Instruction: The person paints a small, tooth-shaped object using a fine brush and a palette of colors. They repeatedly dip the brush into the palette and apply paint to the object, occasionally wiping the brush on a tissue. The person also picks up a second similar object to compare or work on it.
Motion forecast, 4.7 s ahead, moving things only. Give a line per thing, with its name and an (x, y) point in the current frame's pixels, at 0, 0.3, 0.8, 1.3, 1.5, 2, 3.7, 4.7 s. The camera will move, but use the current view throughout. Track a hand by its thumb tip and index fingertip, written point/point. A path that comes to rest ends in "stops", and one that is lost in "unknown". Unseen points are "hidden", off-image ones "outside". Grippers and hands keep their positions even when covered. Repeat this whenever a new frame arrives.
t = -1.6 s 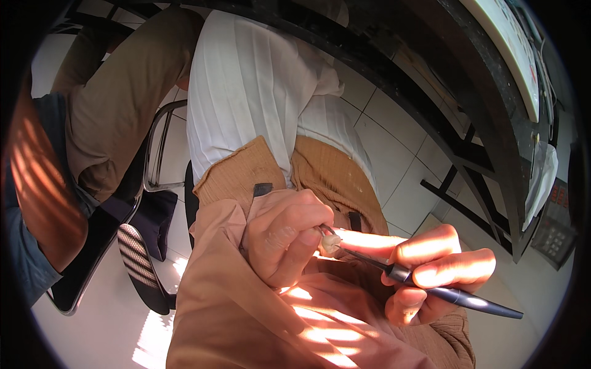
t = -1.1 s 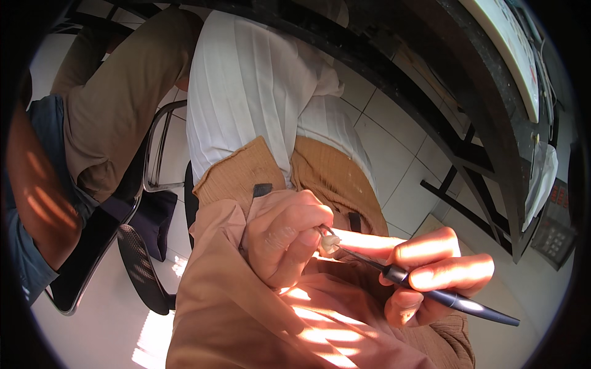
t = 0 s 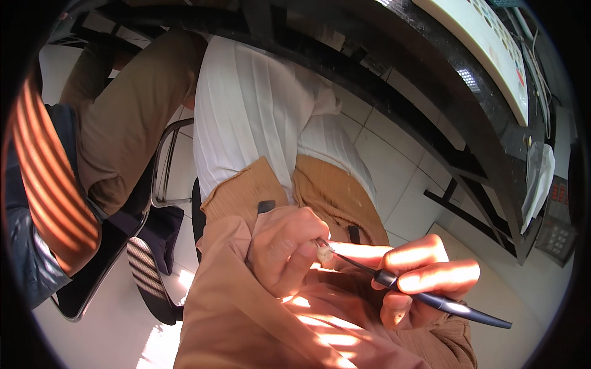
fine brush with dark blue handle: (417, 293) (416, 292) (421, 297) (410, 303) (413, 289) (414, 293) (396, 290) (427, 274)
tooth crown on metal forceps: (325, 253) (323, 251) (320, 250) (323, 248) (327, 249) (330, 249) (345, 201) (339, 231)
left hand: (314, 245)/(323, 233) (314, 247)/(324, 231) (317, 243)/(326, 233) (323, 242)/(324, 232) (323, 245)/(324, 232) (320, 240)/(326, 230) (318, 222)/(333, 209) (330, 230)/(338, 215)
right hand: (373, 301)/(408, 275) (372, 305)/(402, 279) (371, 304)/(402, 282) (363, 306)/(397, 281) (374, 299)/(404, 278) (374, 302)/(407, 279) (371, 322)/(373, 286) (399, 295)/(420, 263)

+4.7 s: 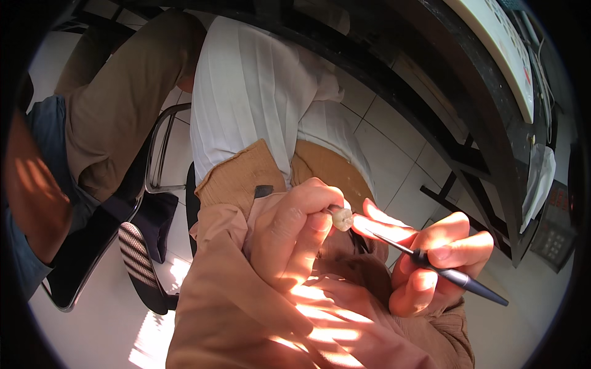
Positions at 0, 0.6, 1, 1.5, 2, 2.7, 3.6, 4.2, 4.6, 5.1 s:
fine brush with dark blue handle: (436, 267) (430, 281) (431, 277) (429, 281) (430, 277) (430, 278) (402, 283) (436, 278) (423, 290) (423, 293)
tooth crown on metal forceps: (342, 219) (345, 228) (346, 229) (345, 229) (345, 227) (346, 225) (329, 177) (312, 220) (321, 236) (327, 240)
left hand: (332, 216)/(341, 201) (331, 217)/(343, 209) (330, 220)/(344, 210) (333, 218)/(339, 206) (336, 219)/(338, 209) (332, 217)/(343, 205) (312, 197)/(332, 189) (312, 220)/(324, 214) (319, 225)/(332, 218) (327, 226)/(339, 216)
right hand: (406, 289)/(429, 255) (405, 299)/(434, 265) (418, 287)/(440, 245) (412, 296)/(439, 258) (405, 296)/(434, 260) (412, 281)/(438, 247) (364, 286)/(377, 267) (395, 289)/(418, 262) (391, 306)/(421, 274) (376, 311)/(406, 275)

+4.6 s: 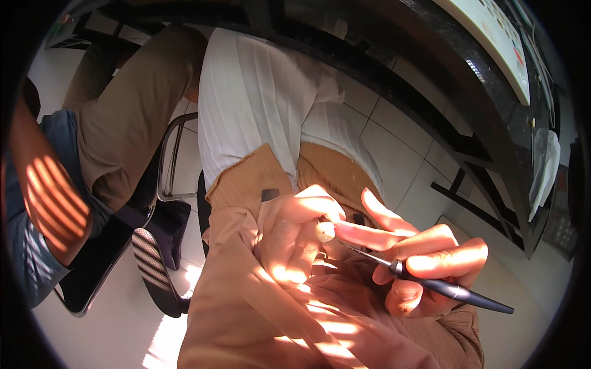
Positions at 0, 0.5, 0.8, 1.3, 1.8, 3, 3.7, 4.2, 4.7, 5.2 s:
fine brush with dark blue handle: (423, 279) (422, 280) (414, 283) (415, 282) (420, 282) (417, 279) (413, 271) (423, 283) stops
right hand: (392, 296)/(419, 262) (376, 301)/(403, 262) (377, 300)/(401, 257) (368, 293)/(409, 255) (370, 307)/(390, 272) (385, 280)/(409, 255) (375, 283)/(410, 251) (378, 305)/(420, 255) (365, 289)/(409, 263) (386, 291)/(417, 255)

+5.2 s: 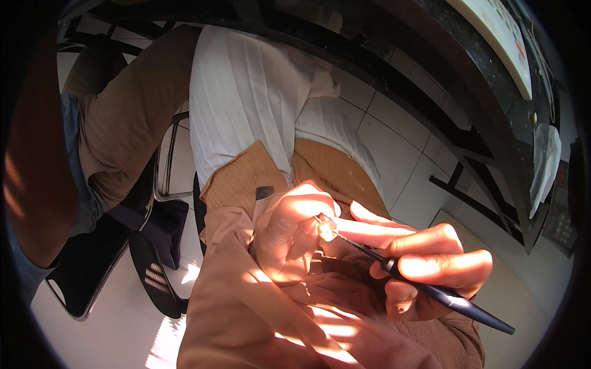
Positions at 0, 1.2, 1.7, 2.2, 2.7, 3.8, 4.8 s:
fine brush with dark blue handle: (421, 284) (400, 276) (431, 247) (443, 242) (431, 260) (427, 271) (436, 268)
tooth crown on metal forceps: (328, 229) (324, 171) (323, 176) (332, 222) (334, 220) (337, 228) (332, 212)
left hand: (316, 219)/(329, 211) (309, 185)/(326, 174) (315, 196)/(334, 188) (331, 218)/(343, 208) (333, 214)/(346, 205) (321, 223)/(342, 206) (318, 211)/(332, 201)
right hand: (385, 295)/(417, 258) (349, 272)/(358, 260) (424, 268)/(428, 226) (419, 279)/(441, 234) (403, 278)/(440, 238) (393, 276)/(435, 247) (378, 272)/(421, 239)

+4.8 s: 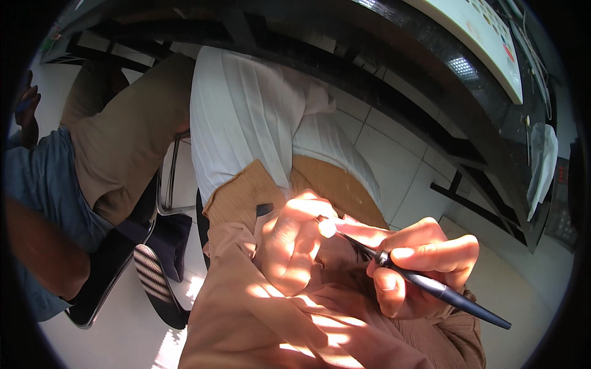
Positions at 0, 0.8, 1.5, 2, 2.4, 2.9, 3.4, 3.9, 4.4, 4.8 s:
fine brush with dark blue handle: (419, 280) (417, 288) (415, 292) (415, 290) (421, 277) (390, 297) (423, 254) (486, 246) (499, 249) (505, 252)
tooth crown on metal forceps: (326, 227) (326, 229) (326, 230) (325, 230) (323, 228) (315, 190) (277, 174) (289, 184) (337, 236) (348, 225)
left hand: (313, 226)/(325, 217) (315, 224)/(326, 215) (313, 227)/(327, 215) (312, 231)/(325, 216) (311, 223)/(322, 214) (306, 210)/(325, 198) (282, 194)/(303, 204) (288, 211)/(318, 236) (319, 269)/(318, 312) (330, 259)/(324, 298)
right hand: (364, 284)/(404, 253) (369, 279)/(404, 256) (370, 282)/(406, 257) (371, 283)/(400, 258) (377, 285)/(412, 251) (342, 285)/(342, 279) (381, 253)/(399, 240) (461, 238)/(471, 222) (486, 244)/(489, 225) (497, 241)/(503, 223)

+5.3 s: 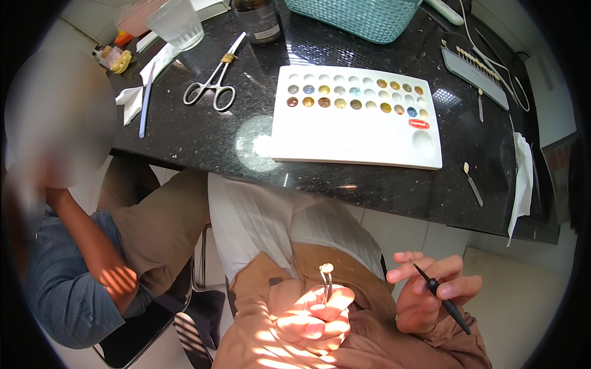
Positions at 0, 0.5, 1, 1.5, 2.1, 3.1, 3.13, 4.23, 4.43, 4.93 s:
fine brush with dark blue handle: (442, 298) (545, 241) (485, 231) (479, 182) (492, 231) (499, 237) (500, 236) (472, 254) (472, 252) (468, 255)
tooth crown on metal forceps: (326, 271) (365, 250) (258, 256) (385, 224) (432, 235) (444, 235) (443, 232) (444, 232) (437, 218) (438, 220)
tooth shade guide tab: (473, 184) (473, 184) (470, 188) (467, 168) (472, 183) (469, 184) (470, 184) (461, 183) (459, 183) (450, 196)
left hand: (293, 322)/(309, 317) (354, 269)/(361, 330) (263, 299)/(298, 335) (369, 268)/(366, 288) (416, 269)/(402, 289) (430, 262)/(420, 279) (428, 262)/(418, 278) (432, 256)/(426, 272) (430, 256)/(419, 266) (434, 270)/(414, 268)
right hand: (428, 309)/(443, 283) (552, 220)/(537, 201) (475, 205)/(488, 191) (467, 173)/(477, 163) (484, 216)/(498, 207) (489, 215)/(499, 217) (490, 215)/(499, 216) (464, 227)/(481, 206) (461, 230)/(476, 214) (458, 232)/(467, 227)

